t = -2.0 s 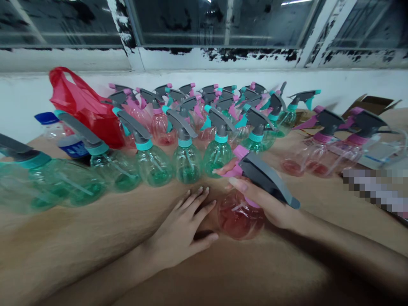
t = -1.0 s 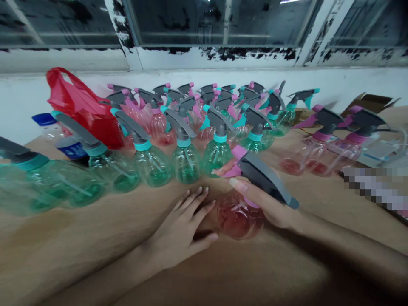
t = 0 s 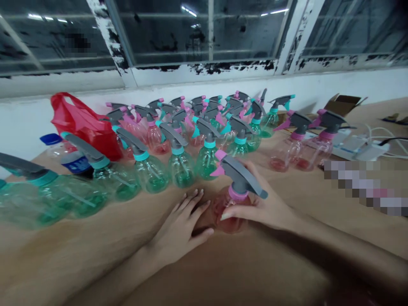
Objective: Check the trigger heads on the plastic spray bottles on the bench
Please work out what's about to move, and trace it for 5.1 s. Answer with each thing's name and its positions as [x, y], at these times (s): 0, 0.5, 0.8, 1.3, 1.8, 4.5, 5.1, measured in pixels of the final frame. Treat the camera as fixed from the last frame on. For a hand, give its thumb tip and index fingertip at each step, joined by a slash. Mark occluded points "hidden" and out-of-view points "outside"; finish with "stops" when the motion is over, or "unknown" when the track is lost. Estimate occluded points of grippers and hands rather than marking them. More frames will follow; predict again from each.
pink spray bottle with grey trigger head: [235, 196] [277, 177] [273, 156] [259, 145] [263, 147] stops
pink spray bottle with grey trigger head: [290, 145] [290, 145] [290, 145] [290, 145] [290, 145] hidden [214, 197]
left hand: [210, 231]/[209, 203] [211, 223]/[210, 204] [229, 219]/[231, 200] [239, 216]/[242, 197] [239, 217]/[242, 195] [205, 242]/[200, 210] [205, 241]/[201, 210]
right hand: [222, 213]/[224, 167] [276, 180]/[274, 164] [273, 153]/[276, 137] [258, 140]/[263, 129] [277, 149]/[278, 138] unknown

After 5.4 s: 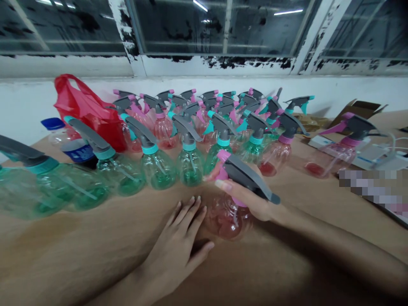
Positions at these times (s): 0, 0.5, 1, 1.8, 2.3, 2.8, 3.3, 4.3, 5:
right hand: [215, 185]/[217, 185] [217, 185]/[212, 176] [216, 185]/[212, 176] [216, 185]/[213, 178] [217, 182]/[219, 186] [216, 184]/[212, 176] stops

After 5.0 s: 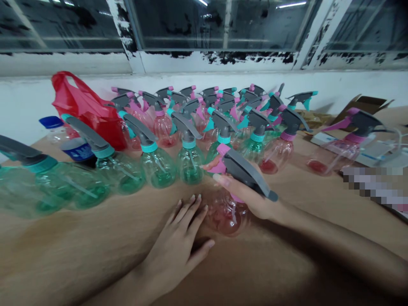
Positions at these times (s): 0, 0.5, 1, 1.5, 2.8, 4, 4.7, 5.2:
right hand: [216, 181]/[214, 174] [216, 180]/[214, 174] [216, 181]/[215, 174] [217, 181]/[215, 174] [217, 180]/[214, 173] [217, 181]/[214, 173] [214, 183]/[211, 172] [223, 214]/[223, 175]

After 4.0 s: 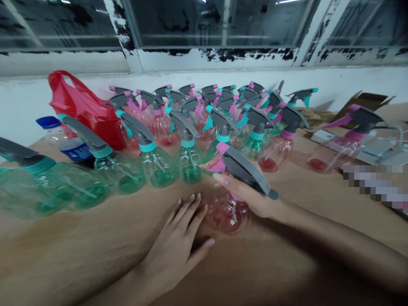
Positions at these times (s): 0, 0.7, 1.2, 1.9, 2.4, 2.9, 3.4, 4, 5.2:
pink spray bottle with grey trigger head: [232, 195] [231, 195] [233, 195] [323, 175] [311, 140] [307, 141] stops
pink spray bottle with grey trigger head: [340, 144] [340, 144] [340, 144] [340, 144] [340, 144] [340, 144] outside outside [197, 203]
left hand: [211, 240]/[208, 208] [212, 241]/[208, 209] [211, 239]/[208, 208] [259, 226]/[258, 203] [291, 205]/[294, 187] [292, 202]/[296, 185] [292, 197]/[299, 183] [300, 210]/[311, 179] [195, 245]/[188, 200]
right hand: [216, 180]/[213, 172] [213, 182]/[210, 171] [222, 213]/[222, 175] [322, 185]/[321, 169] [313, 141]/[319, 130] [318, 145]/[322, 129] [345, 132]/[349, 127] [355, 169]/[356, 162] [177, 203]/[168, 190]

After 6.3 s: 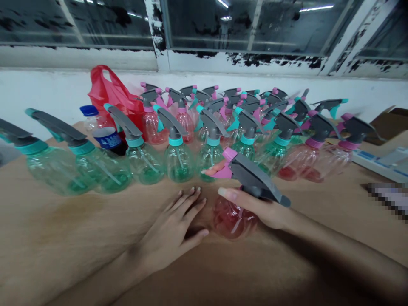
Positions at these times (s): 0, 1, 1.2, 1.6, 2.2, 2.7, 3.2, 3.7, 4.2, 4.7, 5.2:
right hand: [219, 195]/[211, 174] [221, 192]/[211, 172] [220, 194]/[212, 176] [222, 193]/[211, 174] [222, 194]/[210, 172] [222, 190]/[219, 184] [224, 192]/[216, 175] [223, 191]/[217, 175] [223, 193]/[215, 175] [224, 188]/[223, 188] [224, 190]/[218, 175]

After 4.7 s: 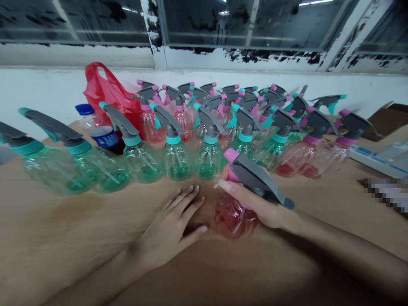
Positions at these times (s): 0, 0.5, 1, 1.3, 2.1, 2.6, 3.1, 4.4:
right hand: [221, 186]/[220, 185] [221, 188]/[215, 173] [222, 188]/[214, 172] [222, 189]/[216, 173] [222, 188]/[215, 172] [221, 188]/[213, 172] [221, 186]/[219, 180] [222, 205]/[222, 174]

